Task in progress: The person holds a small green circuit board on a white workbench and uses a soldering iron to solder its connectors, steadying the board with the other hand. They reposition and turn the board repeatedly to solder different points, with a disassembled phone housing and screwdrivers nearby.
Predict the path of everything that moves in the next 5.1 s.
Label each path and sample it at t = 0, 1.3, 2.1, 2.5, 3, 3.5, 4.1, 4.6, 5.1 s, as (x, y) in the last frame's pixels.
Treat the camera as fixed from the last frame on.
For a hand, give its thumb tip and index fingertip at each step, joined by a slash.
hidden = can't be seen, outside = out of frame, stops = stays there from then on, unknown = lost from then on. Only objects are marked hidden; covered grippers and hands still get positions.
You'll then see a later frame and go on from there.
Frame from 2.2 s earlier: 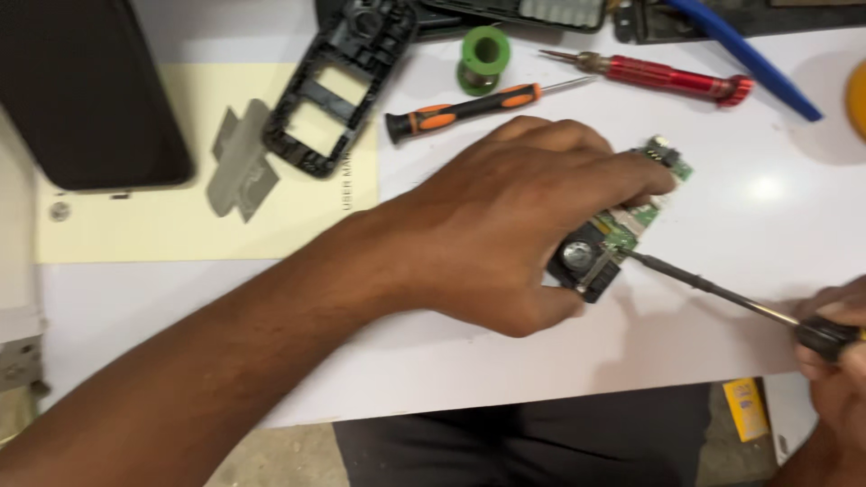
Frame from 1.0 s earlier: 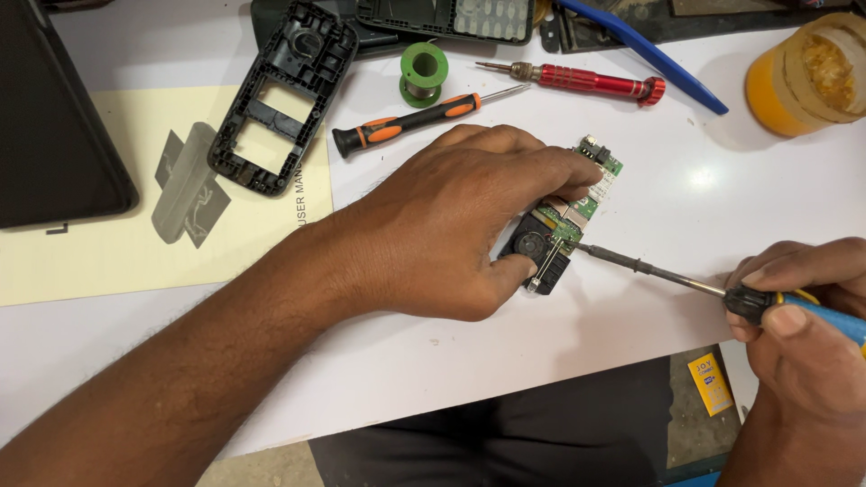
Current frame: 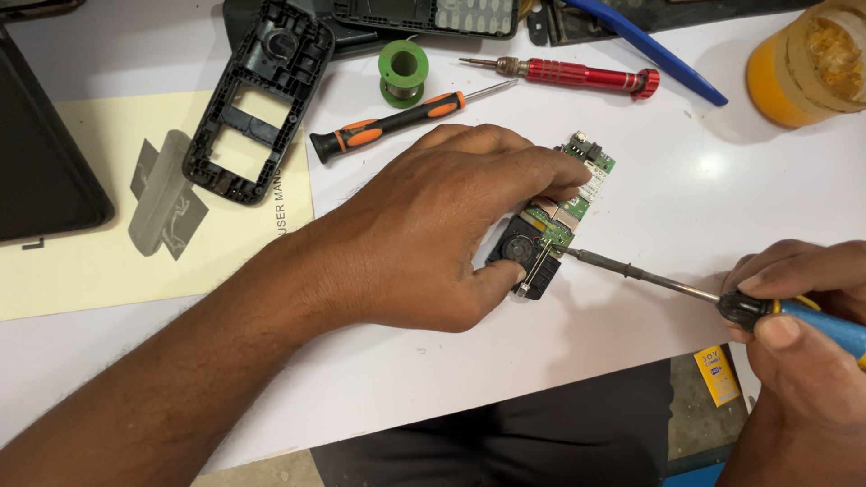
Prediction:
small green circuit board: (556, 218) (556, 217) (553, 202) (564, 215) (569, 241) stops
blue and yellow soldering iron: (739, 307) (737, 310) (784, 283) (781, 287) (744, 295) stops
left hand: (498, 261)/(578, 177) (500, 263)/(575, 177) (555, 293)/(564, 123) (503, 255)/(569, 139) (502, 259)/(576, 143) (501, 259)/(575, 144) (504, 261)/(573, 144) (507, 257)/(575, 144) (514, 262)/(577, 149)
right hand: (771, 313)/(765, 284) (762, 315)/(760, 287) (822, 297)/(801, 268) (826, 299)/(792, 277) (782, 302)/(773, 275) (774, 301)/(765, 275) (780, 310)/(762, 279) (756, 311)/(750, 271) (774, 312)/(767, 281)

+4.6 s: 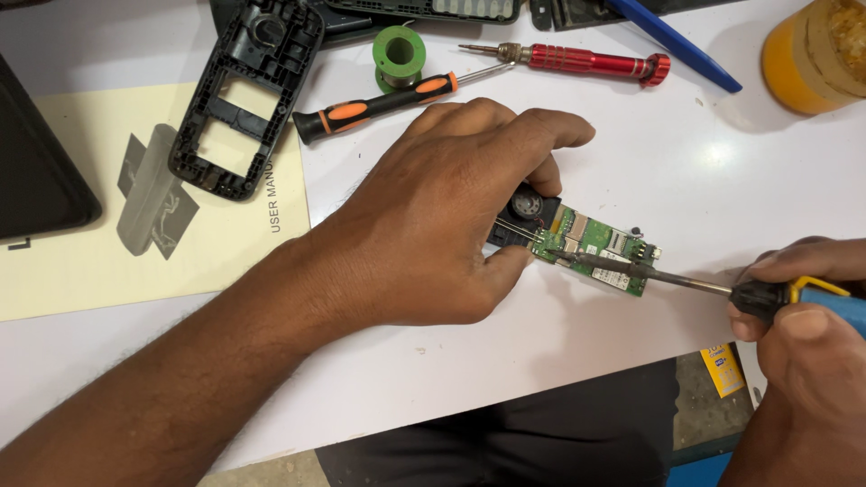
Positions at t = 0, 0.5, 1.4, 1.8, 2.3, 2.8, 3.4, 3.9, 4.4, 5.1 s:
blue and yellow soldering iron: (751, 298) (752, 295) (760, 303) (749, 307) (748, 307) (744, 310) (745, 310) (745, 311) (733, 311) (732, 313)
right hand: (765, 306)/(760, 264) (783, 306)/(777, 274) (793, 304)/(781, 282) (766, 307)/(768, 276) (765, 305)/(766, 276) (763, 314)/(763, 282) (762, 315)/(765, 282) (763, 310)/(765, 277) (753, 322)/(756, 280) (748, 318)/(756, 281)

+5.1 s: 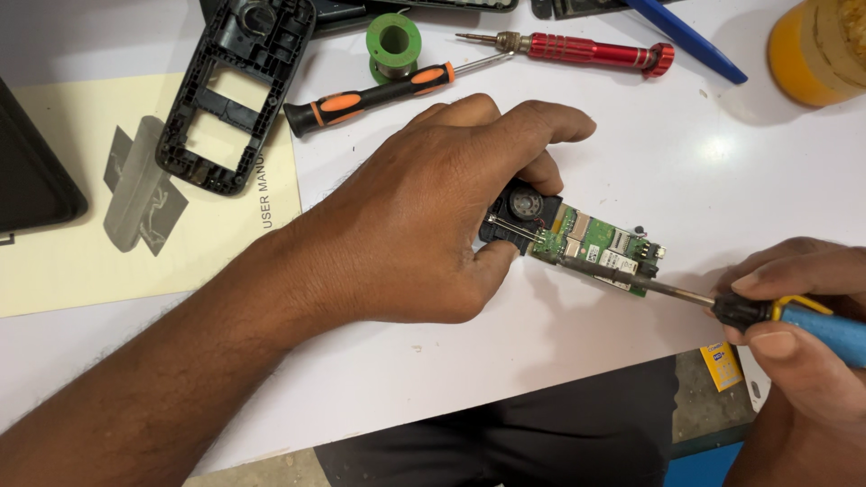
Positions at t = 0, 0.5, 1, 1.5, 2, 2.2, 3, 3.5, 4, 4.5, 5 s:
blue and yellow soldering iron: (733, 310) (734, 310) (736, 309) (753, 305) (748, 301) (747, 300) (746, 306) (758, 305) (758, 306) (749, 302) (768, 289)
right hand: (750, 316)/(758, 278) (756, 315)/(758, 277) (756, 311)/(755, 275) (762, 304)/(767, 271) (750, 298)/(765, 265) (764, 299)/(764, 266) (770, 296)/(760, 275) (786, 296)/(769, 278) (740, 306)/(759, 274) (738, 301)/(755, 264) (808, 289)/(790, 273)

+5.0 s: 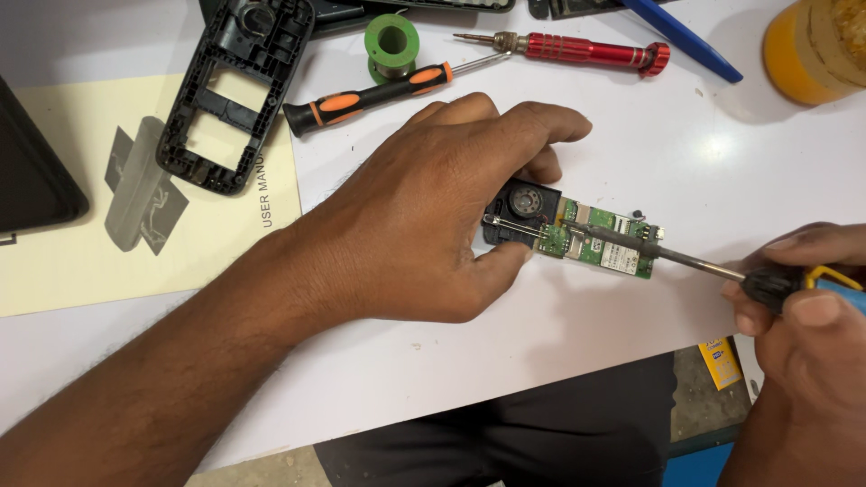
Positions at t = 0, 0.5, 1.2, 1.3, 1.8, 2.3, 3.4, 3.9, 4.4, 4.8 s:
blue and yellow soldering iron: (765, 285) (749, 283) (747, 290) (747, 289) (746, 287) (741, 289) (751, 282) (724, 270) (693, 259) (697, 262)
left hand: (503, 247)/(576, 130) (508, 225)/(564, 124) (505, 228)/(564, 126) (504, 227)/(563, 124) (504, 229)/(562, 122) (505, 230)/(562, 124) (501, 235)/(555, 127) (501, 244)/(553, 144) (494, 254)/(541, 149) (496, 258)/(544, 151)
right hand: (803, 286)/(786, 270) (779, 283)/(777, 272) (775, 290)/(766, 268) (776, 293)/(765, 271) (778, 289)/(766, 268) (757, 288)/(759, 258) (745, 267)/(737, 255) (722, 261)/(705, 250) (682, 246)/(673, 239) (691, 250)/(674, 246)

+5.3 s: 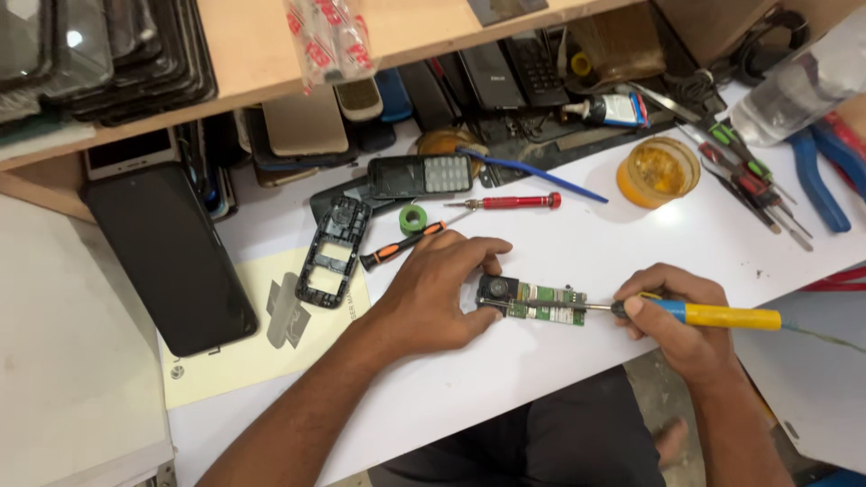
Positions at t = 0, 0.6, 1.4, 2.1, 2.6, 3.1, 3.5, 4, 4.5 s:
small green circuit board: (532, 300) (530, 297) (523, 286) (511, 271) stops
blue and yellow soldering iron: (643, 310) (653, 315) (647, 312) (635, 290) (628, 297) stops
left hand: (489, 318)/(507, 254) (488, 317)/(507, 255) (484, 305)/(497, 238) (480, 294)/(485, 230) (480, 295)/(485, 236) stops
right hand: (634, 301)/(624, 298) (643, 308)/(636, 302) (629, 304)/(628, 296) (615, 285)/(618, 280) (604, 296)/(604, 283) stops

